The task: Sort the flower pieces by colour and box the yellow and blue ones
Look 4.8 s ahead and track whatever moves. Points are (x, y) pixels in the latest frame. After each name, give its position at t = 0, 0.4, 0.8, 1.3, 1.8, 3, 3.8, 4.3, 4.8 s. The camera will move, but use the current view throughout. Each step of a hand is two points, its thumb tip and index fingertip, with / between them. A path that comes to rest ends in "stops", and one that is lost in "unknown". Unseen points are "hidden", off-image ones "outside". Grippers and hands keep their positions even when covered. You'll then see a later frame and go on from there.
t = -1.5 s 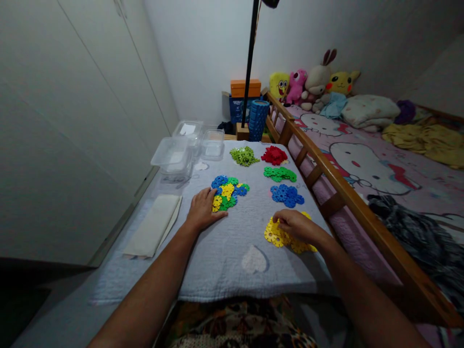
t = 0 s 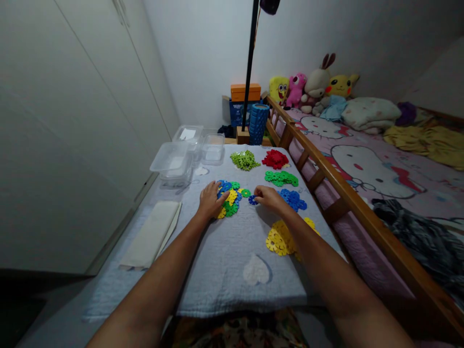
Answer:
blue flower piece: (253, 200) (287, 197) (288, 198) hidden hidden hidden hidden hidden hidden
green flower piece: (246, 193) (246, 193) (246, 193) (246, 193) (245, 192) (283, 176) hidden hidden hidden
blue flower piece: hidden hidden hidden hidden hidden hidden hidden (234, 186) (246, 183)
left hand: (227, 192)/(222, 183) (230, 195)/(230, 188) (232, 206)/(225, 189) (233, 214)/(224, 190) (231, 213)/(223, 190) (228, 206)/(220, 190) (229, 208)/(221, 190) stops
right hand: (257, 199)/(255, 198) (288, 195)/(288, 195) (290, 196)/(289, 196) (280, 188)/(277, 188) (249, 195)/(246, 190) (282, 175)/(282, 175) (252, 183)/(250, 183) (232, 192)/(233, 186) (249, 181)/(248, 180)

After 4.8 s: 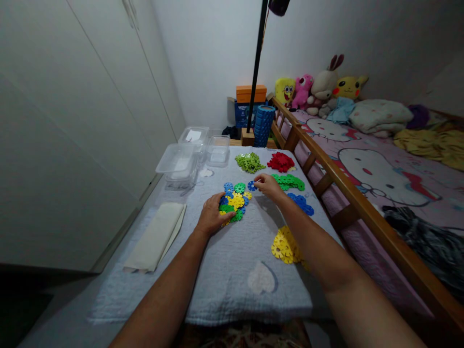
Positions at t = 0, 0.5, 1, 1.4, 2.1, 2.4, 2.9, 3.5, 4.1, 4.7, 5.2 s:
blue flower piece: (252, 186) (285, 197) (284, 199) hidden hidden hidden hidden hidden hidden hidden hidden
green flower piece: (240, 188) (240, 188) (240, 188) (240, 188) (239, 187) (242, 187) (278, 177) (279, 178) hidden hidden hidden
right hand: (254, 184)/(253, 183) (286, 195)/(286, 194) (286, 198)/(285, 197) (278, 195)/(276, 194) (239, 190)/(240, 184) (246, 186)/(243, 186) (281, 174)/(280, 173) (283, 177)/(281, 176) (281, 177)/(279, 175) (244, 185)/(244, 181) (247, 184)/(246, 182)

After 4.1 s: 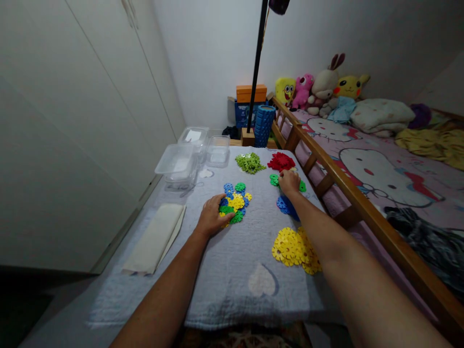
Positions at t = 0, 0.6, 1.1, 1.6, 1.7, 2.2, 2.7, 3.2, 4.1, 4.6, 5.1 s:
green flower piece: (240, 188) (240, 187) (243, 185) (286, 178) (286, 179) (283, 179) hidden hidden hidden hidden hidden
green flower piece: hidden hidden hidden (241, 188) (241, 188) (241, 188) (241, 188) (240, 187) (285, 176) (290, 180) (288, 180)
right hand: (282, 177)/(279, 176) (244, 185)/(244, 182) (247, 185)/(246, 182) (290, 177)/(290, 175) (290, 177)/(291, 176) (286, 178)/(285, 177) (280, 174)/(277, 174) (242, 188)/(241, 186) (284, 174)/(286, 175) (290, 177)/(291, 179) (290, 178)/(289, 177)

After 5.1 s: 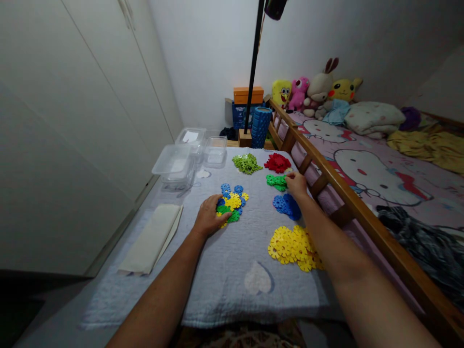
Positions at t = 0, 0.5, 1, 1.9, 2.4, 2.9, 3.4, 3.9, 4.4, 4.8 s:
blue flower piece: (238, 189) (239, 189) (241, 188) (295, 201) hidden hidden hidden hidden hidden hidden
blue flower piece: hidden hidden hidden (242, 203) (242, 203) (242, 202) (256, 203) (299, 200) (289, 199) (287, 199)
left hand: (229, 213)/(224, 197) (233, 219)/(227, 198) (233, 223)/(229, 198) (233, 220)/(228, 197) (233, 219)/(229, 198) (232, 216)/(228, 198) (233, 219)/(226, 196) (237, 212)/(231, 194) (242, 211)/(230, 184) (242, 211)/(234, 187)
right hand: (286, 179)/(285, 177) (242, 189)/(242, 186) (245, 188)/(245, 186) (296, 201)/(297, 201) (266, 195)/(265, 196) (243, 204)/(241, 200) (258, 200)/(258, 198) (300, 196)/(302, 195) (290, 199)/(290, 199) (287, 195)/(287, 195)

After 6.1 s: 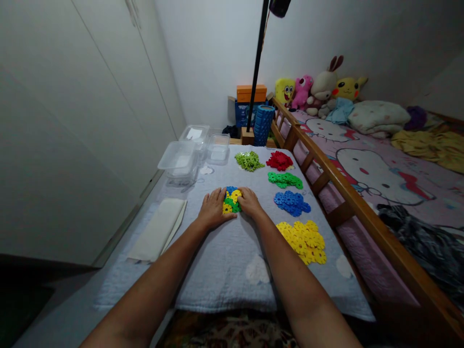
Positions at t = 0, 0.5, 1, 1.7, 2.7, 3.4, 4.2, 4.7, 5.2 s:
yellow flower piece: hidden (237, 195) (238, 195) (239, 195) (303, 228) (319, 232) hidden hidden hidden
left hand: (234, 215)/(227, 190) (238, 212)/(232, 188) (232, 219)/(226, 195) (232, 216)/(227, 197) stops
right hand: (239, 197)/(235, 190) (240, 197)/(239, 196) (243, 193)/(239, 194) (245, 193)/(242, 192) (308, 224)/(306, 223) (322, 230)/(320, 228) (297, 230)/(293, 230) (294, 227)/(290, 227) (300, 256)/(302, 251)

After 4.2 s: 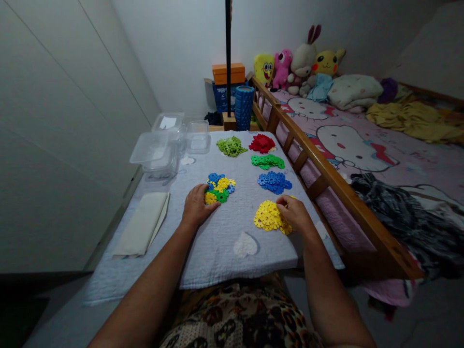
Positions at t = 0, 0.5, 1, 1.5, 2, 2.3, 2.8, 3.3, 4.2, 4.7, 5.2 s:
yellow flower piece: hidden hidden hidden hidden hidden hidden (224, 182) (224, 182) (225, 183) (272, 190) (282, 206)
right hand: (279, 206)/(276, 207) (277, 204)/(273, 204) (283, 228)/(285, 223) (283, 226)/(284, 226) (281, 226)/(281, 228) (283, 226)/(283, 228) (283, 230)/(283, 232) (281, 226)/(281, 228) (227, 183)/(226, 181) (273, 189)/(275, 188) (284, 210)/(284, 208)

